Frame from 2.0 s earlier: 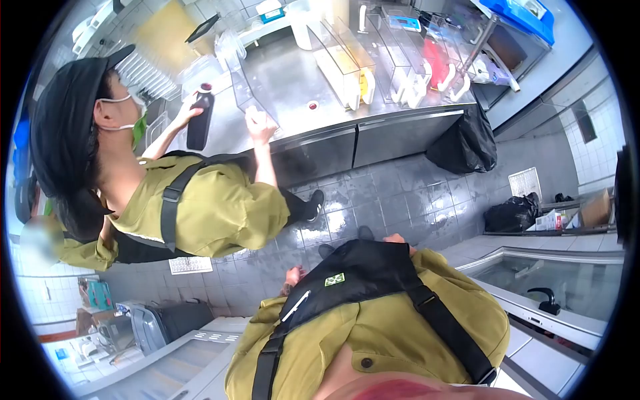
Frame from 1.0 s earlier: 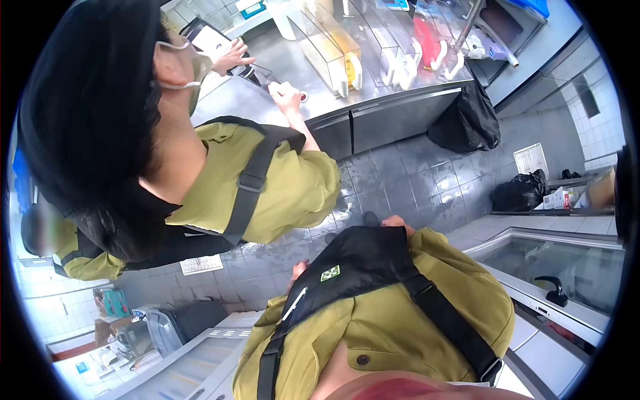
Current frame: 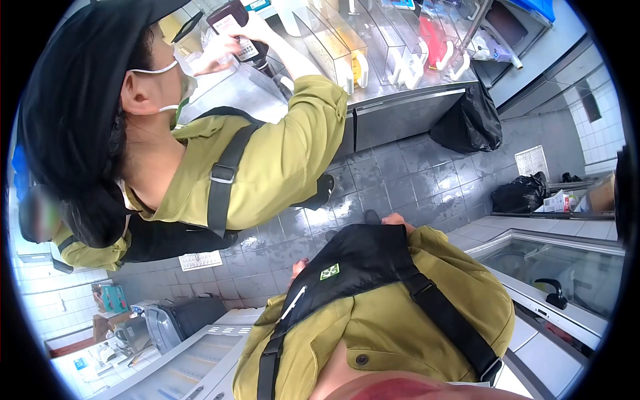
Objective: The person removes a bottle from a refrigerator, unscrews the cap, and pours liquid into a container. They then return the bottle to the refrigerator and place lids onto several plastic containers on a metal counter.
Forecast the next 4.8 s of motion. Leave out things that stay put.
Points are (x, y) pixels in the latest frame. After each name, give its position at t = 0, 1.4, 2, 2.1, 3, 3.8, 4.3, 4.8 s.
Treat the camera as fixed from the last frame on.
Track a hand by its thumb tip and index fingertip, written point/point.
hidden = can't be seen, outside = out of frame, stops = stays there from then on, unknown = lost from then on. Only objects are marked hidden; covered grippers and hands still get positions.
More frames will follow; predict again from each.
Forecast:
clear narrow container of cream-colored liquid: (330, 55) (330, 55) (330, 55) (330, 55) (325, 47) (328, 42) (328, 39) (331, 35)
left hand: (312, 263)/(307, 258) (311, 248)/(310, 247) (378, 145)/(375, 140) (377, 117)/(373, 114) (350, 72)/(349, 77) stops
right hand: (381, 221)/(386, 224) (408, 166)/(406, 170) outside outside outside outside outside outside

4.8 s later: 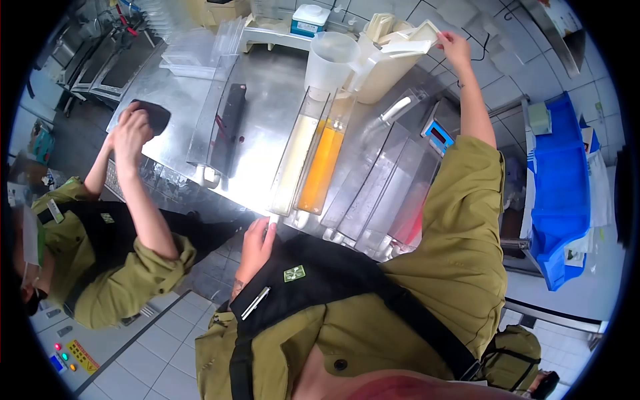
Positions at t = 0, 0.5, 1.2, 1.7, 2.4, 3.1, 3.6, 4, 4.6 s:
long white plastic lid: (420, 35) (467, 21) (294, 155) (297, 152) (294, 156) (289, 159) (297, 156) (301, 148) (298, 147)
clear narrow container of cream-colored liquid: (299, 155) (260, 185) stops
left hand: (273, 226)/(273, 222) (230, 211)/(231, 203) (285, 191)/(284, 149) (282, 187)/(284, 149) (293, 209)/(265, 176) (280, 200)/(267, 184) (277, 197)/(266, 184) (278, 197)/(265, 183) (282, 196)/(263, 177)
right hand: (437, 33)/(437, 34) (521, 13)/(518, 9) (306, 233)/(296, 222) (312, 102)/(315, 82) (308, 106)/(318, 85) (307, 105)/(319, 83) (317, 86)/(326, 81) stops

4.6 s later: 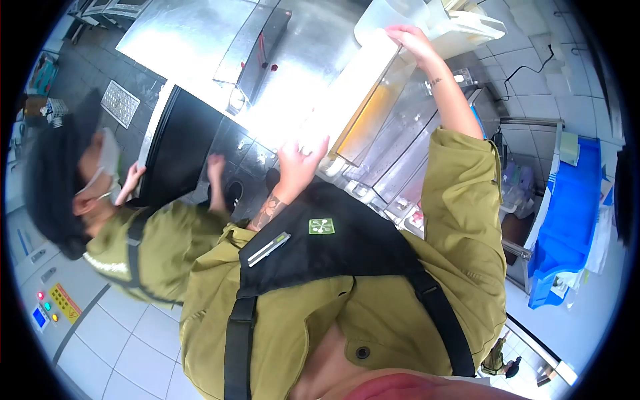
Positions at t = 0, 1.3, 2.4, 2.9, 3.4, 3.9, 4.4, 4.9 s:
long white plastic lid: (350, 90) (355, 88) (370, 104) (357, 95) (361, 96) (352, 96) (359, 83) (371, 80)
left hand: (327, 139)/(309, 112) (316, 154)/(308, 151) (315, 94)/(325, 86) (379, 28)/(376, 26) (386, 36)/(382, 33) (385, 36)/(383, 37) (380, 36)/(381, 36) outside
right hand: (385, 30)/(385, 31) (373, 16)/(373, 25) (376, 182)/(367, 168) (353, 151)/(344, 140) (354, 156)/(342, 142) (355, 157)/(332, 150) (358, 95)/(346, 121) (358, 88)/(339, 109)

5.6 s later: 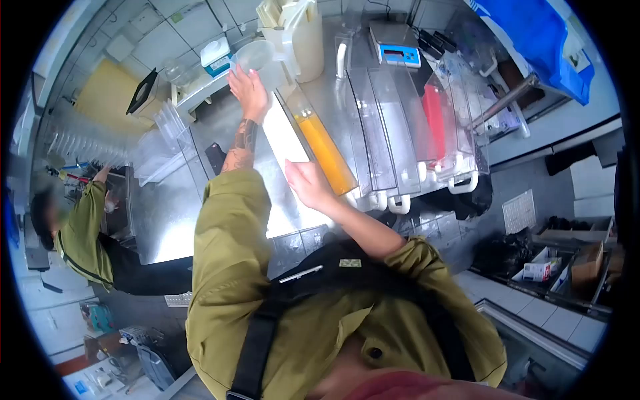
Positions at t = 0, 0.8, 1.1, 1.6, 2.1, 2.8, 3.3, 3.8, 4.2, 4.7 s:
long white plastic lid: (286, 143) (285, 145) (288, 150) (288, 143) (289, 146) (292, 149) (295, 150) (299, 147) (308, 172) (276, 162)
clear narrow container of cream-colored liquid: (303, 162) (303, 162) (303, 162) (303, 162) (303, 162) (303, 162) (303, 162) (303, 162) (301, 176) (277, 173)
left hand: (253, 70)/(238, 63) (268, 91)/(264, 92) (271, 94)/(268, 95) (269, 93)/(270, 93) (256, 81)/(256, 80) (276, 85)/(273, 92) (276, 85)/(271, 92) (286, 96)/(268, 95) (280, 98)/(261, 103) (273, 108)/(257, 88)
right hand: (290, 163)/(299, 186) (302, 202)/(291, 181) (301, 203)/(290, 183) (280, 193)/(285, 189) (293, 161)/(300, 184) (290, 178)/(299, 206) (278, 168)/(283, 191) (288, 168)/(287, 192) (314, 228)/(339, 194) (292, 203)/(293, 187)

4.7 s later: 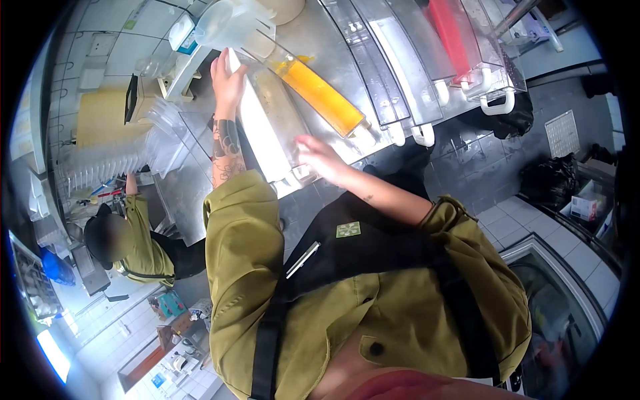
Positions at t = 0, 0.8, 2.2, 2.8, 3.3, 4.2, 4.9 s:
long white plastic lid: (257, 122) (254, 127) (217, 129) stops
long white plastic lid: hidden hidden outside outside outside outside (283, 68)
left hand: (247, 63)/(225, 50) (243, 66)/(228, 49) outside outside outside (277, 6)/outside (220, 21)/(219, 27)
right hand: (293, 158)/(296, 137) (266, 124)/(273, 110) (449, 130)/(452, 168) (459, 82)/(468, 110) (452, 86)/(460, 99) (413, 18)/(377, 6) (309, 111)/(313, 55)

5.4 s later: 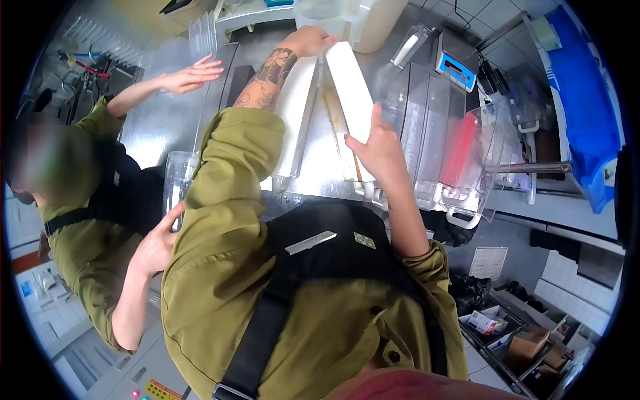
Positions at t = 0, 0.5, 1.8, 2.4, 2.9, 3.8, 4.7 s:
long white plastic lid: (353, 100) (351, 101) (385, 84) (353, 95) (356, 106) (356, 106) (372, 112)
left hand: (340, 39)/(326, 42) (343, 20)/(340, 31) (367, 145)/(374, 122) (342, 22)/(344, 27) (355, 44)/(352, 52) (364, 34)/(359, 34) outside
right hand: (348, 139)/(381, 105) (347, 139)/(380, 107) (382, 131)/(399, 81) (349, 129)/(362, 88) (358, 94)/(387, 76) (385, 127)/(374, 149) (495, 219)/(487, 230)

